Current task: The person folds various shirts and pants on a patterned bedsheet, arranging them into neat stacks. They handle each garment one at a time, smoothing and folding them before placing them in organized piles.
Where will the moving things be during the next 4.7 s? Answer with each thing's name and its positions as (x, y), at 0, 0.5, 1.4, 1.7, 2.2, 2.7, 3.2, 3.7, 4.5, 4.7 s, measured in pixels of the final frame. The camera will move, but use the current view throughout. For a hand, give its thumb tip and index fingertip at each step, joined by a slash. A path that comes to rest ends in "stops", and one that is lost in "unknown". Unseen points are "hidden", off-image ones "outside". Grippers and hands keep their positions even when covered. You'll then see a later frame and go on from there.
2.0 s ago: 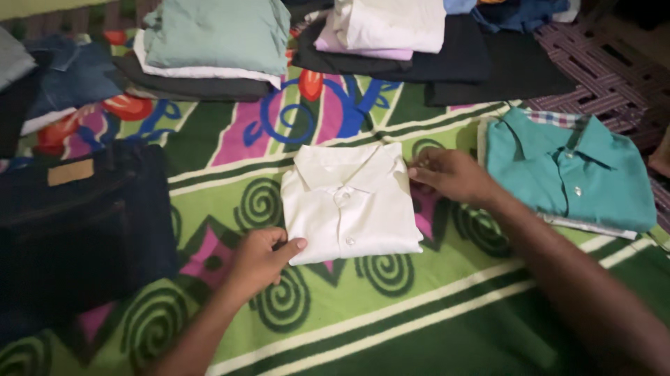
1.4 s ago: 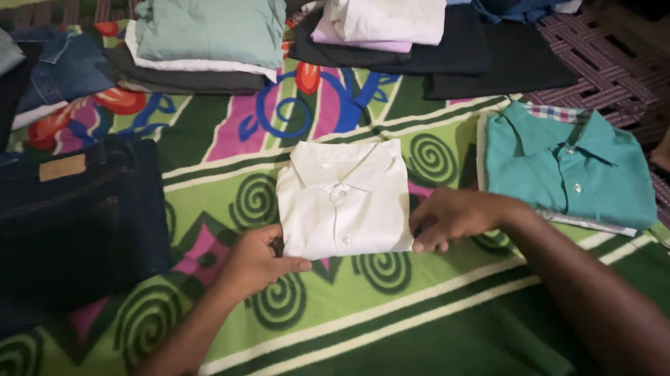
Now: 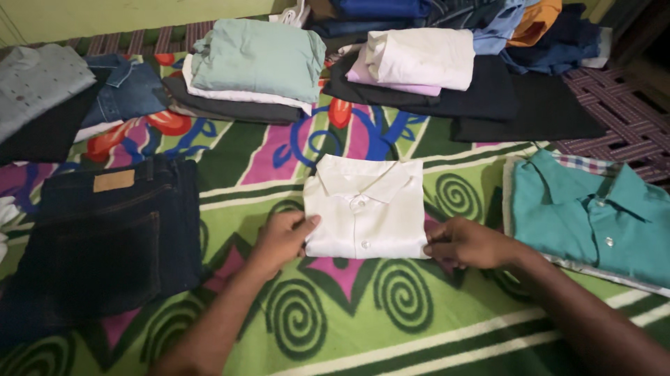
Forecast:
white satin collared shirt: (364, 209) (370, 206) (368, 205) (369, 208) (405, 211) (515, 190) (623, 212) (589, 197) stops
left hand: (317, 219)/(315, 231) (328, 179)/(329, 177) (328, 180)/(312, 182) (339, 189)/(325, 178) (355, 189)/(357, 172) (440, 175)/(437, 152) (554, 182)/(538, 162) (422, 205)/(420, 190) (354, 181)/(345, 150) (353, 180)/(341, 145)
right hand: (427, 251)/(439, 264) (427, 253)/(439, 265) (412, 192)/(425, 182) (399, 197)/(406, 188) (447, 218)/(458, 173) (573, 190)/(602, 133) outside (616, 174)/(634, 155) (362, 169)/(363, 155) (353, 153)/(356, 146)

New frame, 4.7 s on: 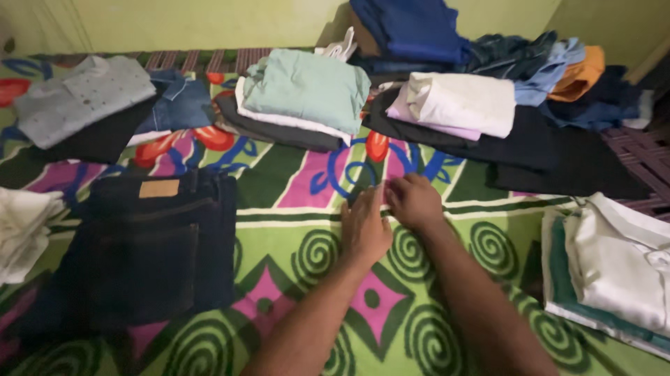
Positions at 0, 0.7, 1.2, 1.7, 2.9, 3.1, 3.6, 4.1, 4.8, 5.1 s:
plain white folded garment: (461, 102) (461, 102) (461, 102) (461, 102) (461, 102) (461, 102) (457, 104) (412, 172) (407, 234) (402, 234)
left hand: (385, 220)/(377, 185) (407, 240)/(407, 202) (405, 239)/(402, 199) (407, 238)/(405, 198) (400, 230)/(396, 190) (399, 230)/(397, 190) (398, 227)/(396, 191) (395, 206)/(385, 187) (365, 203)/(347, 186) (379, 208)/(359, 185)
right hand: (386, 194)/(389, 187) (391, 204)/(391, 190) (431, 171)/(435, 162) (427, 174)/(430, 164) (421, 150)/(423, 139) (426, 147)/(432, 134) (443, 138)/(441, 126) (437, 171)/(428, 160) (433, 198)/(433, 192) (392, 253)/(394, 204)

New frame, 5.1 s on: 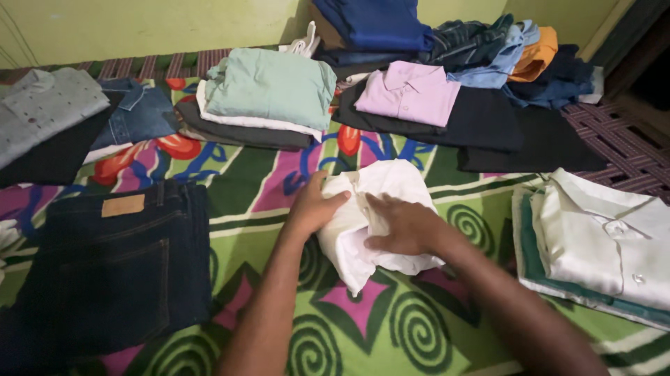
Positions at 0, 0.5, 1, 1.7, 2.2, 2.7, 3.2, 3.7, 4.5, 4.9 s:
plain white folded garment: (379, 219) (390, 216) (412, 207) (384, 221) (385, 219) (387, 215) (387, 128) (345, 198) (378, 185) (346, 164)
left hand: (352, 196)/(330, 173) (329, 201)/(329, 198) (395, 191)/(386, 165) (349, 189)/(331, 179) (344, 203)/(331, 174) (357, 187)/(329, 172) (411, 186)/(397, 150) (405, 204)/(372, 162) (347, 189)/(349, 161) (322, 167)/(337, 156)
right hand: (369, 241)/(367, 190) (421, 168)/(418, 159) (469, 142)/(460, 132) (360, 256)/(341, 221) (372, 246)/(361, 210) (372, 244)/(365, 197) (436, 195)/(392, 140) (383, 191)/(368, 183) (409, 159)/(388, 163) (386, 186)/(371, 167)

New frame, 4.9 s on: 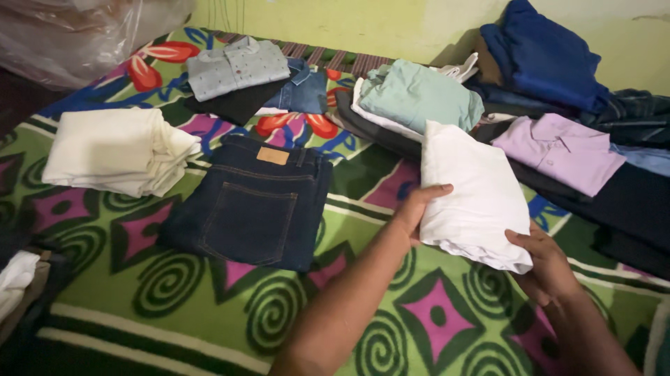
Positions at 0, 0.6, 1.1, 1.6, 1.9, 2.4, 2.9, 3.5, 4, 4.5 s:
plain white folded garment: (473, 198) (447, 159) (269, 3) (266, 85) stops
left hand: (451, 193)/(466, 189) (433, 168)/(444, 155) (285, 36)/(245, 35) (402, 156)/(389, 138) (481, 229)/(476, 215) (482, 243)/(478, 222) (492, 253)/(491, 224) (501, 264)/(501, 218) (501, 264)/(500, 218) (496, 258)/(494, 218)
right hand: (509, 234)/(496, 211) (515, 231)/(483, 224) (504, 237)/(481, 228) (496, 238)/(476, 229) (496, 236)/(480, 223) (495, 237)/(483, 222) (499, 237)/(485, 224) (503, 235)/(492, 224) (588, 200)/(602, 198) (573, 183)/(571, 188)

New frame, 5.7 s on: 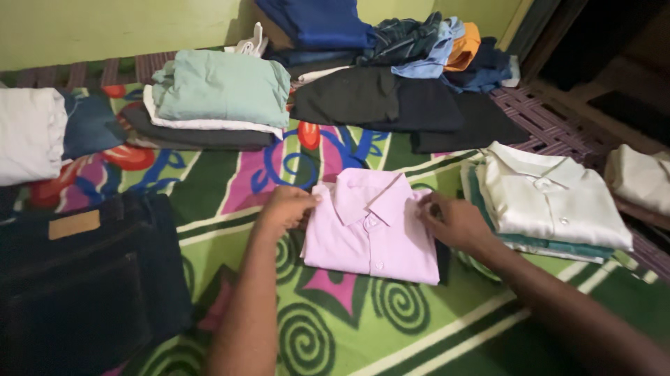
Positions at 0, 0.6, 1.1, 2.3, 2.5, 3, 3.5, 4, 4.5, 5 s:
pink collared shirt: (372, 228) (379, 224) (382, 224) (359, 213) (314, 215) (309, 222) (311, 231) (317, 232) (323, 235) (323, 235)
left hand: (322, 199)/(317, 204) (341, 194)/(330, 183) (332, 214)/(326, 185) (292, 225)/(294, 225) (254, 247)/(257, 251) (247, 258)/(250, 262) (262, 265)/(253, 271) (262, 264)/(251, 254) (339, 293)/(338, 267) (478, 225)/(471, 211)
right hand: (420, 216)/(425, 207) (433, 194)/(437, 195) (427, 202)/(434, 204) (403, 169)/(397, 173) (361, 170)/(361, 172) (357, 184)/(352, 180) (362, 195)/(365, 178) (377, 272)/(372, 234) (412, 260)/(404, 237) (522, 210)/(535, 168)

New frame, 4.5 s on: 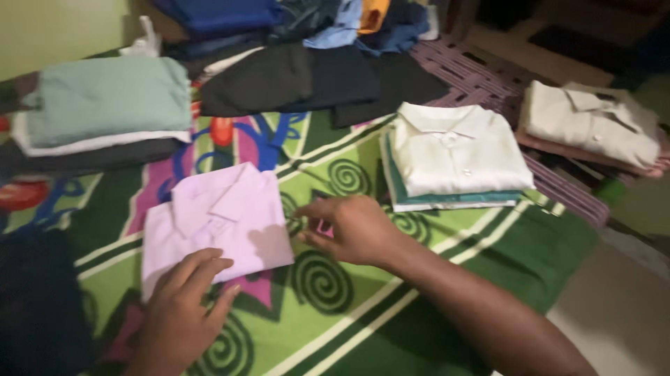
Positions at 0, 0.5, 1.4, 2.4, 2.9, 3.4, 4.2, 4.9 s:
white satin collared shirt: (459, 149) (459, 149) (406, 177) (250, 92) stops
teal shirt with plaid collar lining: (445, 197) (445, 197) (445, 197) (445, 197) (445, 197) (445, 197) (392, 165) (394, 213)
left hand: (236, 285)/(228, 260) (377, 190)/(372, 177) (339, 193)/(381, 194) (268, 135)/(274, 141) (388, 186)/(391, 182) (384, 186)/(389, 189) (369, 187)/(372, 178) (350, 186)/(368, 186)
right hand: (307, 238)/(299, 216) (412, 169)/(419, 124) (389, 223)/(374, 193) (418, 120)/(408, 119) (447, 120)/(442, 119) (431, 197)/(395, 166) (358, 169)/(356, 157) (440, 123)/(413, 144)

